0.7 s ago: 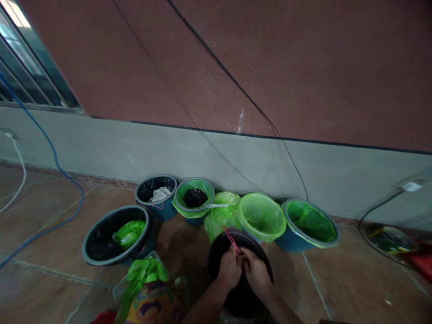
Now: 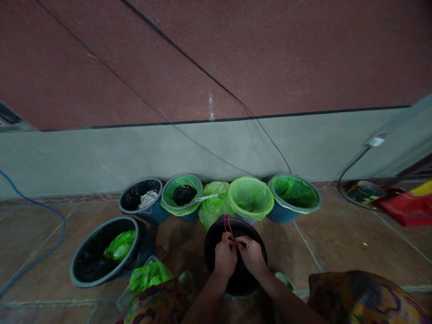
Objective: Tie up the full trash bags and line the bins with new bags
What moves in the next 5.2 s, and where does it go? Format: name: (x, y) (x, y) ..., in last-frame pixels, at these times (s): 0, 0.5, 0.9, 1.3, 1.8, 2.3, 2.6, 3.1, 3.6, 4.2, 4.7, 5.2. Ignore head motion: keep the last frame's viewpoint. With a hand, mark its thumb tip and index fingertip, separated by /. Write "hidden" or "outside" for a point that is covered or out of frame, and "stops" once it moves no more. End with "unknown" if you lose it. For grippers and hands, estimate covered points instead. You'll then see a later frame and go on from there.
left hand: (233, 247)/(234, 237) (231, 245)/(234, 240) (232, 245)/(235, 238) (233, 246)/(238, 248) (234, 249)/(237, 252) (234, 251)/(234, 255) (238, 254)/(234, 253) unknown
right hand: (239, 242)/(232, 242) (237, 242)/(232, 244) (237, 245)/(232, 244) (240, 248)/(239, 244) (241, 247)/(237, 245) (237, 252)/(234, 245) (239, 250)/(236, 248) (238, 252)/(237, 252) (237, 253)/(233, 253) (238, 250)/(237, 249) (235, 253)/(233, 252) (237, 252)/(237, 256)

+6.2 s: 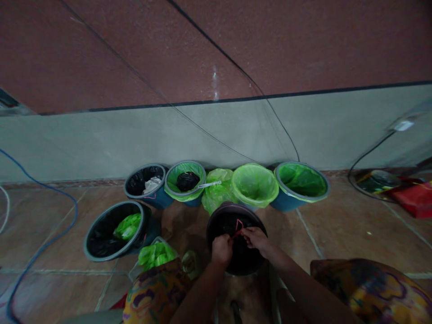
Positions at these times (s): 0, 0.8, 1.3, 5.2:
black trash bag with red drawstring: (238, 243) (238, 243) (239, 241) (217, 174)
left hand: (229, 242)/(232, 245) (234, 237)/(236, 238) (230, 241)/(232, 240) (183, 195)/(184, 195)
right hand: (240, 230)/(243, 236) (237, 228)/(239, 233) (240, 225)/(242, 231) (212, 185)/(215, 177)

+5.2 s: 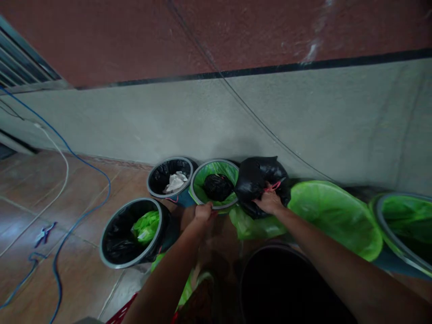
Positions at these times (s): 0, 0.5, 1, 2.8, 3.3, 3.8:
green plastic bin liner: hidden hidden hidden (174, 263) (220, 241) (344, 298)
blue bin with grey rim and green liner: (215, 186) (209, 196) stops
bunch of spare green bags: (159, 264) (159, 264) (159, 264) (151, 294) hidden hidden
left hand: (211, 204)/(212, 205) (204, 213)/(206, 217) (188, 285)/(191, 284) (173, 276)/(163, 262) unknown

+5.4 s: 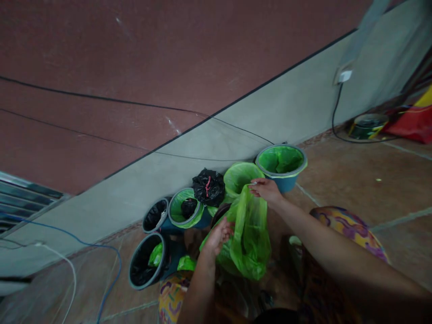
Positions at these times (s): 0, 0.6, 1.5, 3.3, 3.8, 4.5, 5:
green plastic bin liner: (248, 234) (248, 232) (245, 234) (239, 240) (240, 237) (241, 240) (236, 233)
left hand: (226, 217)/(235, 226) (239, 226)/(244, 228) (232, 216)/(235, 217) (205, 228)/(210, 232) (208, 228)/(211, 230) (220, 219)/(223, 221) (212, 226)/(214, 225)
right hand: (249, 186)/(251, 183) (252, 183)/(252, 182) (241, 216)/(236, 214) unknown

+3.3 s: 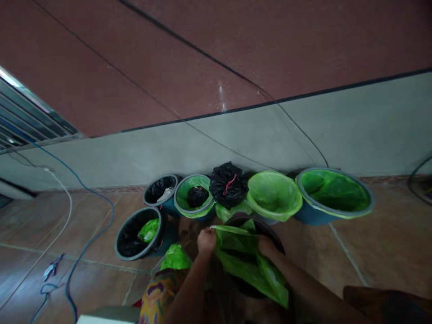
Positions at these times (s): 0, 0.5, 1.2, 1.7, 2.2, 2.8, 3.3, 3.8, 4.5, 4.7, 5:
green plastic bin liner: (248, 261) (254, 260) (258, 269) (251, 255) (246, 257) (245, 258) (255, 259) (257, 264) (252, 262) stops
left hand: (213, 230)/(216, 234) (216, 231)/(218, 233) (238, 231)/(240, 233) (224, 233)/(225, 232) (217, 228)/(220, 227) (212, 228)/(214, 227) (217, 223)/(222, 223) (212, 234)/(215, 237) (234, 220)/(236, 224) (229, 219)/(230, 221) (232, 223)/(230, 220)

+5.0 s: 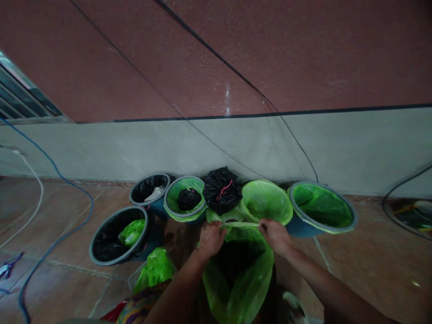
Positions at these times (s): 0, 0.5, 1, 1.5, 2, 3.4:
green plastic bin liner: (240, 272) (247, 273) (245, 266) (241, 260) (243, 261) (244, 264)
left hand: (224, 231)/(222, 228) (225, 231)/(224, 232) (237, 245)/(243, 237) (231, 243)/(234, 241) (228, 242)/(233, 241) (217, 227)/(219, 230)
right hand: (261, 227)/(260, 230) (263, 250)/(255, 231) (249, 245)/(231, 228) (247, 237)/(242, 240) (247, 235)/(243, 239) (251, 225)/(250, 230)

